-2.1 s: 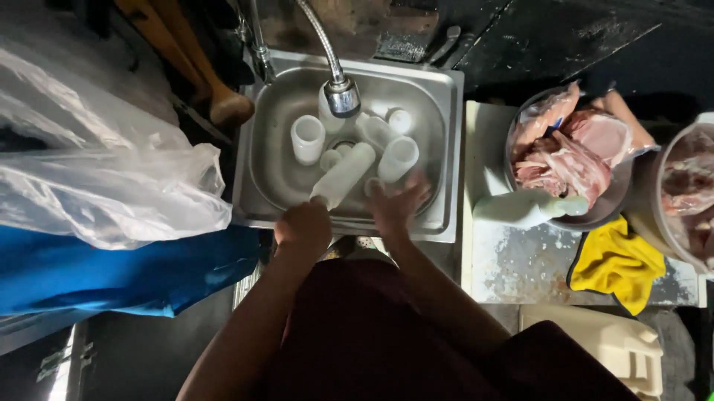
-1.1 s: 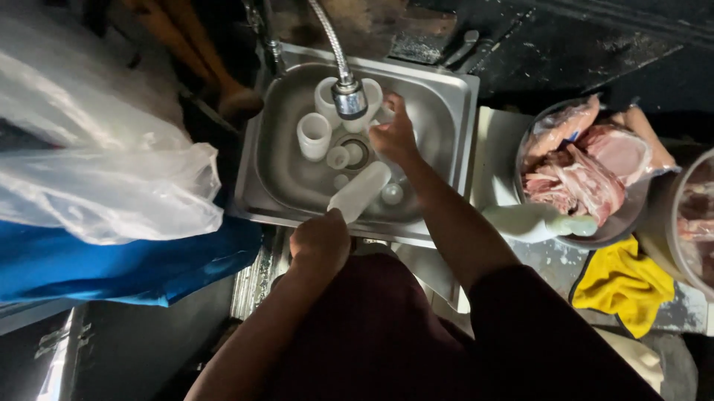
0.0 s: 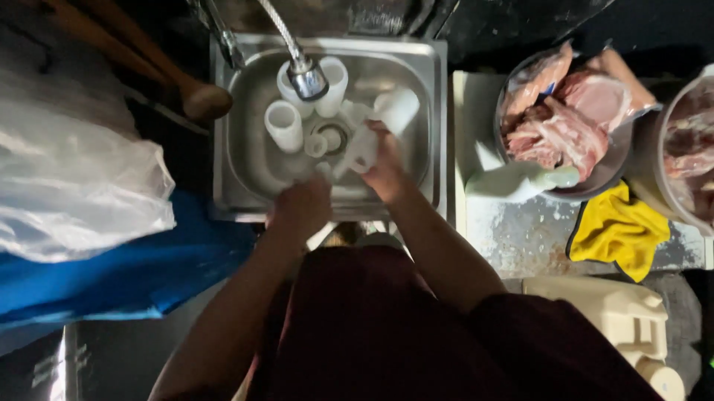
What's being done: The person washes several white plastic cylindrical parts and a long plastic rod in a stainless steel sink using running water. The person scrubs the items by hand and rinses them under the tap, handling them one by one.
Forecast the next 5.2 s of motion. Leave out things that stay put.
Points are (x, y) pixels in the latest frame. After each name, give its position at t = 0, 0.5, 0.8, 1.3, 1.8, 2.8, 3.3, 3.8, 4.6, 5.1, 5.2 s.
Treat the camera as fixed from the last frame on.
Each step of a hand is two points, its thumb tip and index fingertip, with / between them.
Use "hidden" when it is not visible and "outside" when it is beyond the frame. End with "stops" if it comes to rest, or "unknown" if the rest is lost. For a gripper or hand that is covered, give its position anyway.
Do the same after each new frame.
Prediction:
white long-handled bottle brush: (338, 170) (353, 175) (354, 182) (355, 171) (357, 177) (354, 178) (363, 170) (352, 185) (348, 172) (351, 172) (336, 159)
white plastic squeeze bottle: (382, 128) (390, 116) (384, 122) (370, 125) (378, 121) (377, 116) (379, 127) (384, 117) (377, 120) (388, 121) (374, 116)
left hand: (333, 200)/(325, 197) (334, 206)/(331, 197) (336, 228)/(337, 198) (348, 187)/(346, 189) (344, 197)/(344, 192) (344, 215)/(344, 221) (351, 194)/(355, 201) (342, 227)/(333, 216) (339, 184)/(337, 188) (345, 188)/(341, 180) (337, 175)/(331, 183)
right hand: (357, 140)/(367, 141) (394, 112)/(367, 124) (381, 112)/(361, 141) (379, 131)/(341, 148) (379, 125)/(361, 139) (396, 130)/(358, 144) (384, 128)/(352, 146) (371, 124)/(375, 136) (346, 129)/(344, 141) (323, 157)/(336, 136) (331, 138)/(334, 139)

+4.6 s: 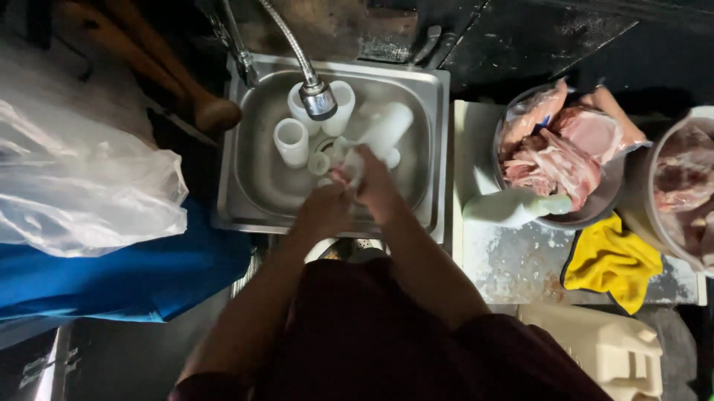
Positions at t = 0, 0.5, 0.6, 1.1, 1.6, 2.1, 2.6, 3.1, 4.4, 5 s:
white long-handled bottle brush: (349, 185) (352, 185) (339, 172) (341, 168) (345, 169) (348, 169) (352, 184) (354, 187) (343, 187) (350, 189)
white plastic squeeze bottle: (379, 136) (387, 141) (372, 136) (361, 131) (368, 131) (374, 129) (379, 122) (386, 121) (359, 152) (354, 160)
left hand: (340, 196)/(337, 200) (346, 200)/(342, 192) (339, 187)/(332, 195) (337, 189)/(337, 173) (348, 180)/(345, 184) (346, 189)/(343, 193) (330, 208)/(329, 212) (324, 219)/(322, 219) (336, 209)/(330, 210) (350, 192)/(349, 193)
right hand: (349, 143)/(347, 155) (326, 169)/(339, 150) (335, 152)/(337, 152) (336, 171)/(353, 140) (348, 135)/(348, 145) (352, 137)/(352, 147) (361, 123)/(361, 133) (374, 114)/(369, 125) (375, 142)/(362, 163) (361, 149)/(351, 163)

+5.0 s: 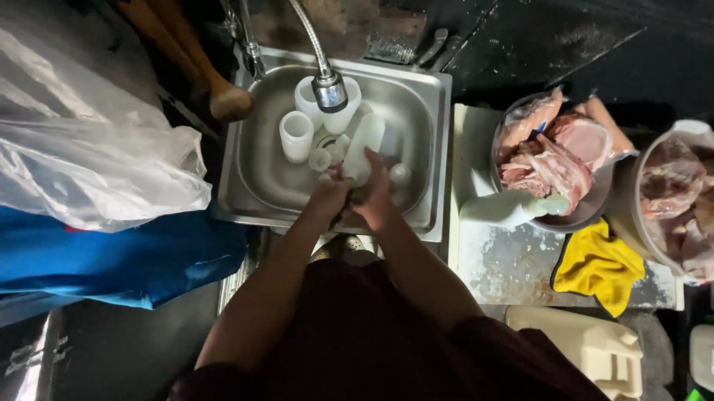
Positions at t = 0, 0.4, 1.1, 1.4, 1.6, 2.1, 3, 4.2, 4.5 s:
white long-handled bottle brush: (350, 183) (358, 203) (351, 199) (314, 212) (294, 213) (291, 206) (319, 206) (338, 174) (325, 163)
white plastic squeeze bottle: (364, 148) (387, 156) (382, 144) (380, 137) (376, 141) (382, 157) stops
white plastic squeeze bottle: (346, 105) (346, 105) (346, 105) (346, 105) (346, 105) (339, 103) (382, 132) (384, 126) (378, 129)
left hand: (351, 186)/(348, 187) (340, 238)/(336, 227) (338, 232)/(326, 213) (292, 250)/(284, 261) (273, 259)/(267, 267) (272, 260)/(266, 262) (285, 259)/(285, 253) (314, 177)/(305, 188) (330, 177)/(324, 178)
right hand: (363, 143)/(352, 157) (367, 144)/(364, 155) (362, 136)/(370, 153) (373, 133)/(388, 153) (385, 144)/(397, 152) (345, 117)/(348, 77) (365, 135)/(360, 137) (346, 132)/(341, 143) (336, 144)/(337, 139)

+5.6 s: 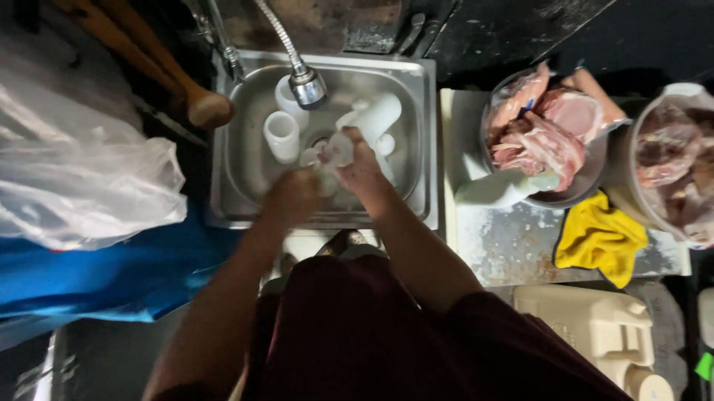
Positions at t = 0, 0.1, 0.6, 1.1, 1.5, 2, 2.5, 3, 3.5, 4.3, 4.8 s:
white long-handled bottle brush: (326, 167) (317, 159) (314, 167) (336, 180) (347, 191) (344, 174) (356, 190) (348, 197) (340, 159) (344, 165) (360, 188)
left hand: (325, 174)/(324, 182) (318, 169)/(311, 177) (307, 190)/(304, 195) (305, 225)/(303, 228) (326, 240)/(327, 227) (341, 195)/(336, 189) (340, 202)/(341, 203) (335, 240)/(328, 231) (334, 191)/(333, 189) (349, 185)/(338, 191) (342, 219)/(340, 219)
right hand: (335, 131)/(336, 140) (334, 128)/(332, 134) (327, 151)/(342, 131) (382, 122)/(349, 132) (370, 129)/(366, 135) (371, 134)/(359, 150) (379, 130)/(362, 145) (364, 125)/(359, 140) (371, 153)/(357, 167) (379, 149)/(371, 165) (382, 128)/(361, 144)

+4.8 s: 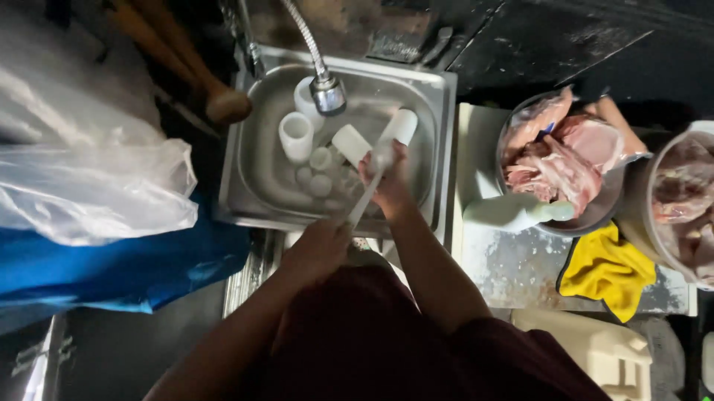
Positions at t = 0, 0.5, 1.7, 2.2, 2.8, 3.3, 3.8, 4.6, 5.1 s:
white long-handled bottle brush: (365, 199) (362, 212) (366, 188) (353, 169) (354, 171) (348, 171) (350, 175) (337, 168) (318, 210)
white plastic squeeze bottle: (394, 138) (394, 146) (394, 138) (388, 134) (381, 134) (368, 136) (369, 140) (355, 132) (357, 127)
left hand: (344, 229)/(343, 229) (343, 252)/(337, 254) (366, 222)/(353, 218) (350, 196)/(342, 192) (354, 194)/(352, 198) (344, 188)/(340, 191) (347, 193)/(342, 191) (341, 196)/(336, 193) (291, 251)/(284, 254)
right hand: (393, 140)/(370, 154) (383, 140)/(381, 154) (380, 147)/(379, 158) (368, 146)/(376, 159) (355, 140)/(357, 149) (360, 141)/(348, 158) (365, 152)/(356, 161) (338, 144)/(338, 154) (345, 131)/(380, 137)

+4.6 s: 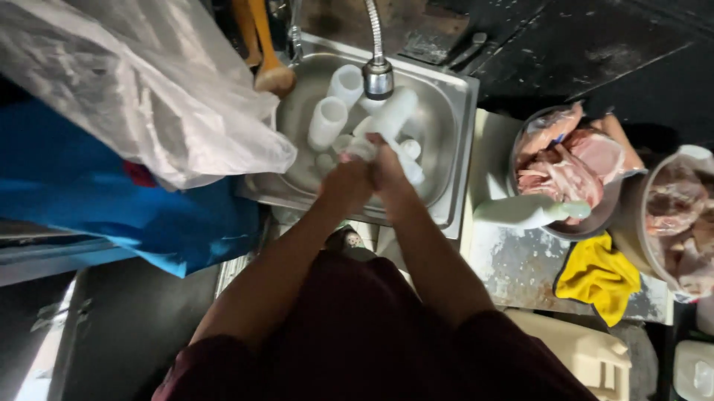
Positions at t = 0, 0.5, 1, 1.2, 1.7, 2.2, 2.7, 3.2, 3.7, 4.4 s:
white long-handled bottle brush: (357, 157) (345, 192) (319, 194) (318, 197) (331, 205) (356, 197) (362, 176) (368, 169) (397, 168) (372, 160)
white plastic squeeze bottle: (387, 119) (389, 114) (416, 109) stops
white plastic squeeze bottle: (345, 88) (345, 88) (345, 88) (350, 88) (368, 133) (396, 130) (395, 127) (407, 124) stops
left hand: (359, 184)/(352, 182) (316, 230)/(310, 233) (297, 235)/(290, 244) (297, 242)/(290, 244) (298, 250)/(290, 251) (336, 254)/(326, 258) (350, 197)/(343, 204) (354, 166)/(348, 172) (386, 183)/(377, 186) (360, 189)/(354, 186)
right hand: (364, 132)/(359, 143) (374, 118)/(401, 130) (356, 115)/(362, 71) (353, 110)/(340, 79) (377, 139)/(382, 129) (380, 120)/(377, 127) (378, 128)/(370, 136) (380, 125)/(372, 131) (390, 127)/(382, 136) (389, 132)/(383, 136)

